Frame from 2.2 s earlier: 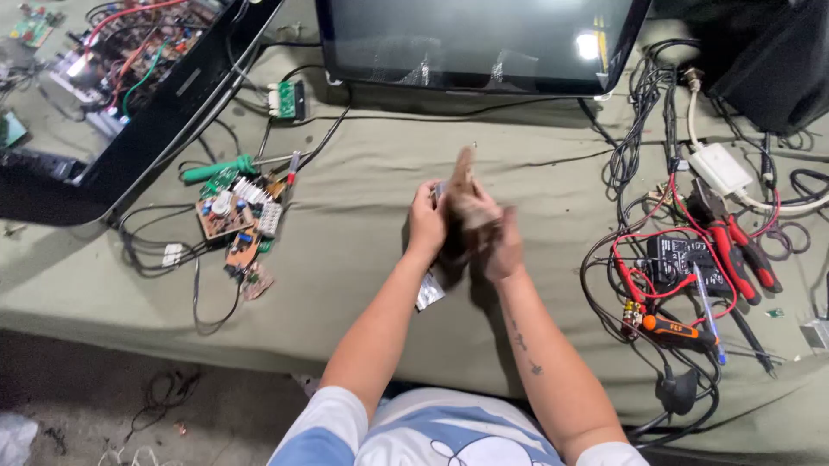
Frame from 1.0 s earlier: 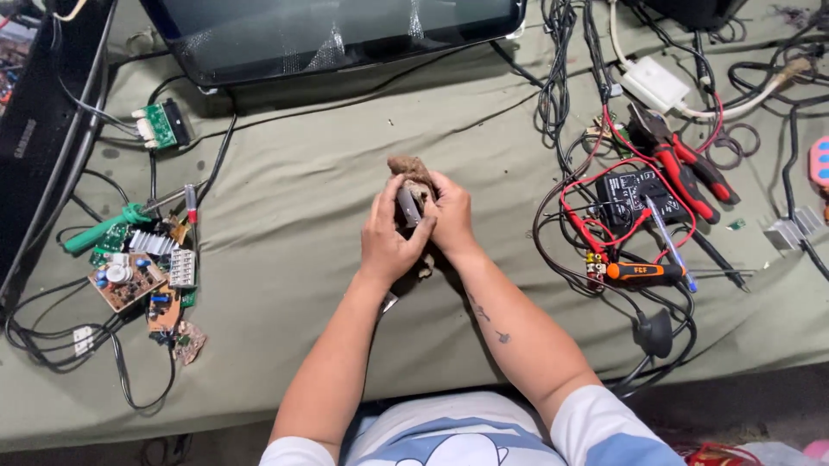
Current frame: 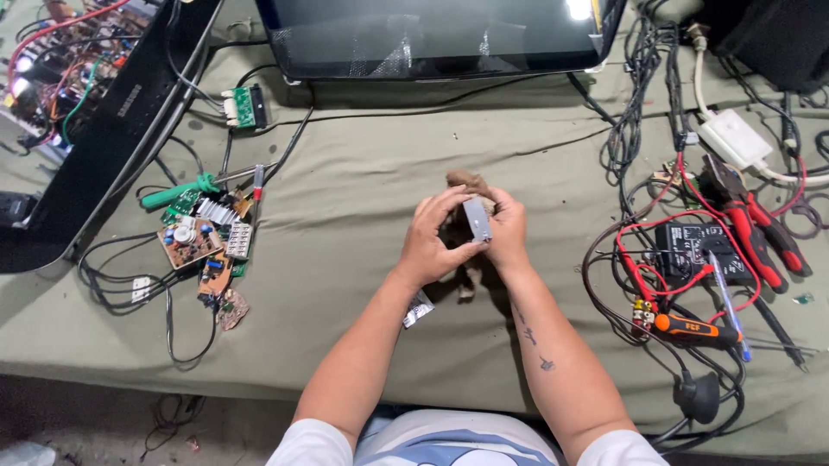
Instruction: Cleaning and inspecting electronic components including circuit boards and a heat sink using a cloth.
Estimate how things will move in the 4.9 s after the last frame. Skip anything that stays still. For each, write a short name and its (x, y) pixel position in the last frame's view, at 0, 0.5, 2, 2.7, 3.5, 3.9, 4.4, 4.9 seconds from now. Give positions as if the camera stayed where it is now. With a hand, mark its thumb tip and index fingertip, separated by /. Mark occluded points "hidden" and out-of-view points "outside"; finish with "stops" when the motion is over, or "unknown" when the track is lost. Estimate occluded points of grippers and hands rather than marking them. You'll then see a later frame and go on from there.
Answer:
brown cloth: (469, 194) (501, 207) (470, 249) (486, 231) (488, 220) (487, 222) (485, 223) (484, 231)
silver metal heat sink: (477, 220) (439, 184) (464, 213) (455, 199) (366, 245) stops
square brown circuit board with green underside: (190, 241) (190, 241) (190, 241) (190, 241) (190, 241) (190, 241) (171, 237) (383, 200)
left hand: (490, 249)/(471, 195) (450, 209)/(419, 165) (468, 222)/(466, 186) (448, 210)/(448, 187) (334, 251)/(331, 229) (185, 256)/(158, 250) (193, 245)/(148, 248) (345, 197)/(384, 191)
right hand: (462, 199)/(463, 189) (477, 195)/(482, 187) (466, 207)/(463, 187) (493, 197)/(492, 182) (501, 193)/(500, 177) (501, 196)/(502, 181) (499, 201)/(498, 184) (493, 200)/(500, 172)

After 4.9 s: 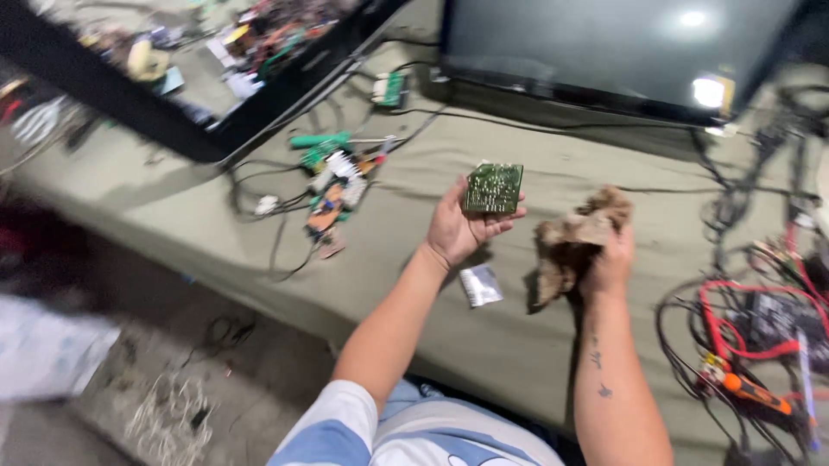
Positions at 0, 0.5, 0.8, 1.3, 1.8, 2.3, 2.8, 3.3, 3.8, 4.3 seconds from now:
brown cloth: (576, 243) (557, 248) (562, 244) (586, 238) (565, 252) (558, 261) (553, 259) (551, 262) stops
square brown circuit board with green underside: (494, 189) (556, 204) (552, 207) (545, 203) (535, 208) (541, 225) (539, 219) stops
left hand: (466, 174)/(501, 180) (559, 203)/(564, 193) (552, 199)/(561, 189) (544, 200)/(543, 186) (537, 196)/(539, 186) (560, 226)/(545, 212) (556, 211)/(541, 208) stops
right hand: (595, 217)/(609, 194) (558, 227)/(581, 205) (574, 214)/(575, 207) (622, 207)/(621, 196) (589, 220)/(597, 207) (567, 225)/(581, 218) (563, 222)/(579, 216) (556, 223)/(574, 215) (552, 225)/(570, 218) (547, 227)/(562, 218)

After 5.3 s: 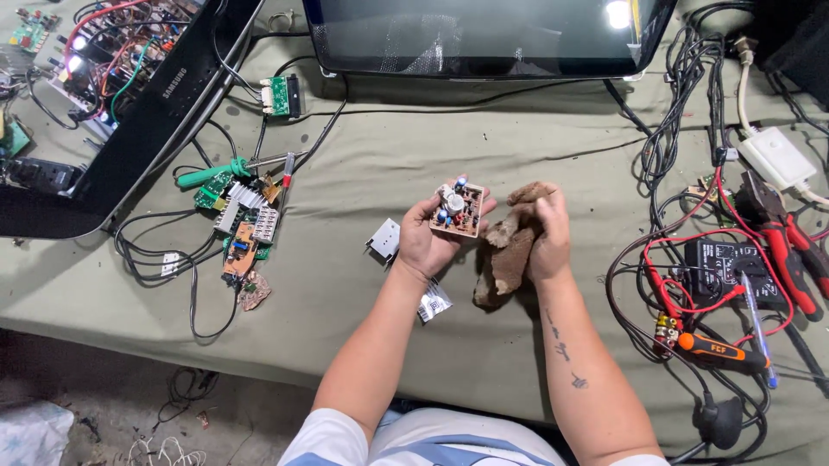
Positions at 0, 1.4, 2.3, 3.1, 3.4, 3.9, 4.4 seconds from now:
brown cloth: (510, 249) (500, 255) (496, 262) (500, 264) (498, 273) (510, 272) (506, 264)
square brown circuit board with green underside: (457, 210) (473, 219) (474, 211) (488, 221) (457, 205) (474, 225) (482, 209)
left hand: (440, 198)/(464, 176) (482, 209)/(472, 193) (465, 200)/(458, 191) (488, 212)/(475, 199) (457, 194)/(444, 184) (485, 234)/(476, 213) (478, 207)/(471, 198)
right hand: (541, 197)/(530, 191) (502, 205)/(516, 194) (496, 222)/(501, 212) (507, 214)/(517, 207) (486, 235)/(491, 221) (495, 219)/(502, 208) (512, 205)/(520, 199)

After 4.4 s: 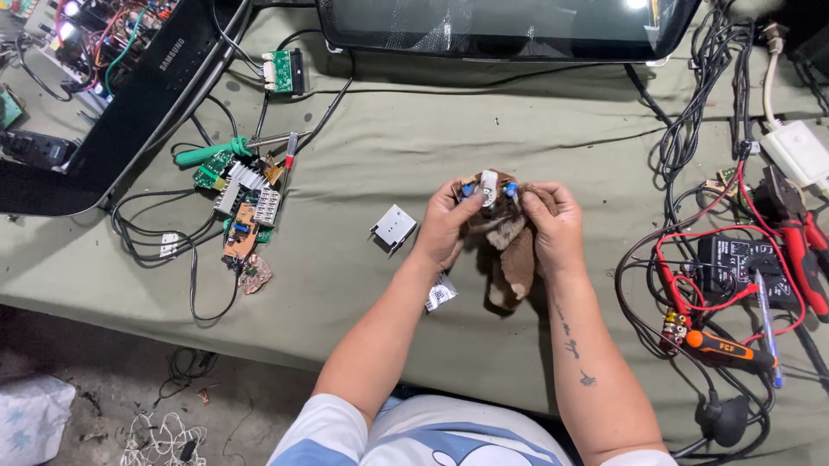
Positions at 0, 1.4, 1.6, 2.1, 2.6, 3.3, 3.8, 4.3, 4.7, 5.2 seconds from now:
brown cloth: (513, 252) (523, 257) (519, 272) (523, 279) (523, 264) (522, 255) (511, 253) stops
square brown circuit board with green underside: (490, 195) (491, 231) (486, 236) (488, 240) (457, 204) (357, 186) stops
small green circuit board with yellow transformer: (212, 170) (212, 170) (212, 170) (212, 170) (212, 170) (212, 170) (213, 166) (183, 168) (261, 139) (444, 184)
left hand: (487, 194)/(480, 185) (488, 196)/(485, 199) (477, 189)/(477, 207) (482, 193)/(485, 212) (428, 178)/(431, 186) (298, 162)/(288, 146) (221, 181)/(184, 158) (194, 178)/(170, 171) (269, 136)/(253, 131) (430, 165)/(446, 167)
right hand: (522, 193)/(530, 187) (522, 193)/(524, 187) (497, 213)/(500, 204) (500, 219)/(503, 213) (519, 196)/(520, 194) (522, 193)/(523, 191) (512, 190)/(506, 186) (509, 191)/(503, 188) (511, 193)/(504, 189) (511, 196)/(510, 183)

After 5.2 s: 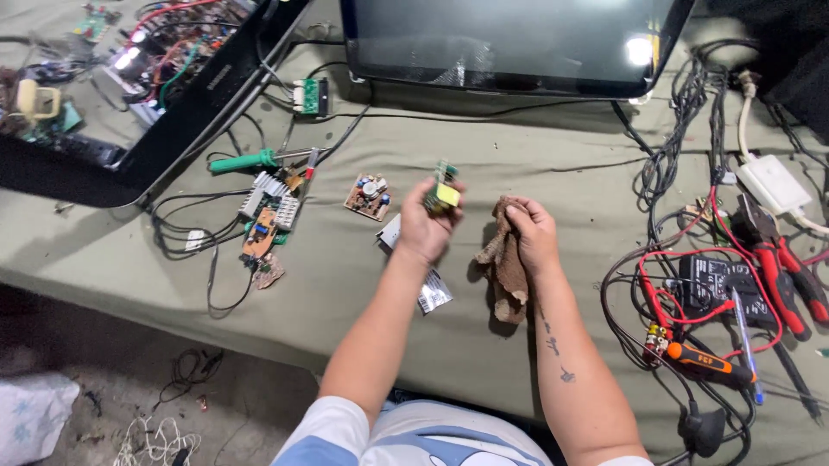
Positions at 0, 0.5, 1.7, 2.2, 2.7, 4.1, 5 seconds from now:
brown cloth: (506, 263) (495, 262) (494, 262) (493, 267) (494, 266) (501, 272) (497, 280)
small green circuit board with yellow transformer: (444, 192) (469, 200) (477, 185) (483, 204) (483, 198) (484, 207) (483, 220)
left hand: (433, 177)/(448, 179) (464, 183)/(469, 189) (464, 182)/(477, 171) (474, 187)/(488, 193) (490, 212)/(482, 189) (493, 227)/(497, 204) (489, 210)/(487, 211)
right hand: (506, 208)/(506, 198) (480, 221)/(490, 212) (487, 212)/(504, 199) (487, 213)/(489, 204) (499, 205)/(497, 201) (514, 204)/(508, 215) (491, 227)/(500, 241)

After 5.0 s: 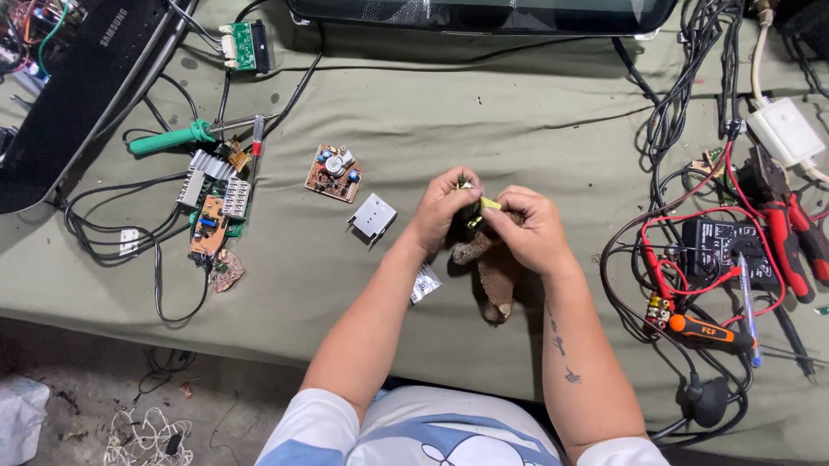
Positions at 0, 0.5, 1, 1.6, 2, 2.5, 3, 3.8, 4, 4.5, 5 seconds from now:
brown cloth: (494, 269) (481, 269) (475, 271) (506, 251) (470, 231) (478, 251) (488, 243) (490, 242) (494, 238) (503, 230) (502, 225)
small green circuit board with yellow transformer: (475, 205) (468, 209) (461, 201) (451, 195) (457, 192) (439, 196) (461, 173) (462, 179) (426, 184) (201, 233) (122, 188)
left hand: (480, 188)/(478, 189) (477, 172)/(473, 192) (477, 177)/(468, 201) (443, 156)/(454, 175) (459, 179)/(460, 164) (429, 159)/(442, 172) (455, 166)/(461, 144) (470, 178)/(463, 156) (431, 199)/(425, 161) (216, 225)/(202, 214) (168, 189)/(151, 171)
right hand: (485, 209)/(495, 224) (482, 201)/(490, 226) (483, 198)/(491, 226) (549, 170)/(540, 189) (467, 208)/(464, 179) (473, 204)/(479, 195) (465, 204)/(478, 185) (493, 180)/(498, 169) (499, 176)/(506, 166) (510, 168)/(516, 169) (506, 166)/(512, 162)

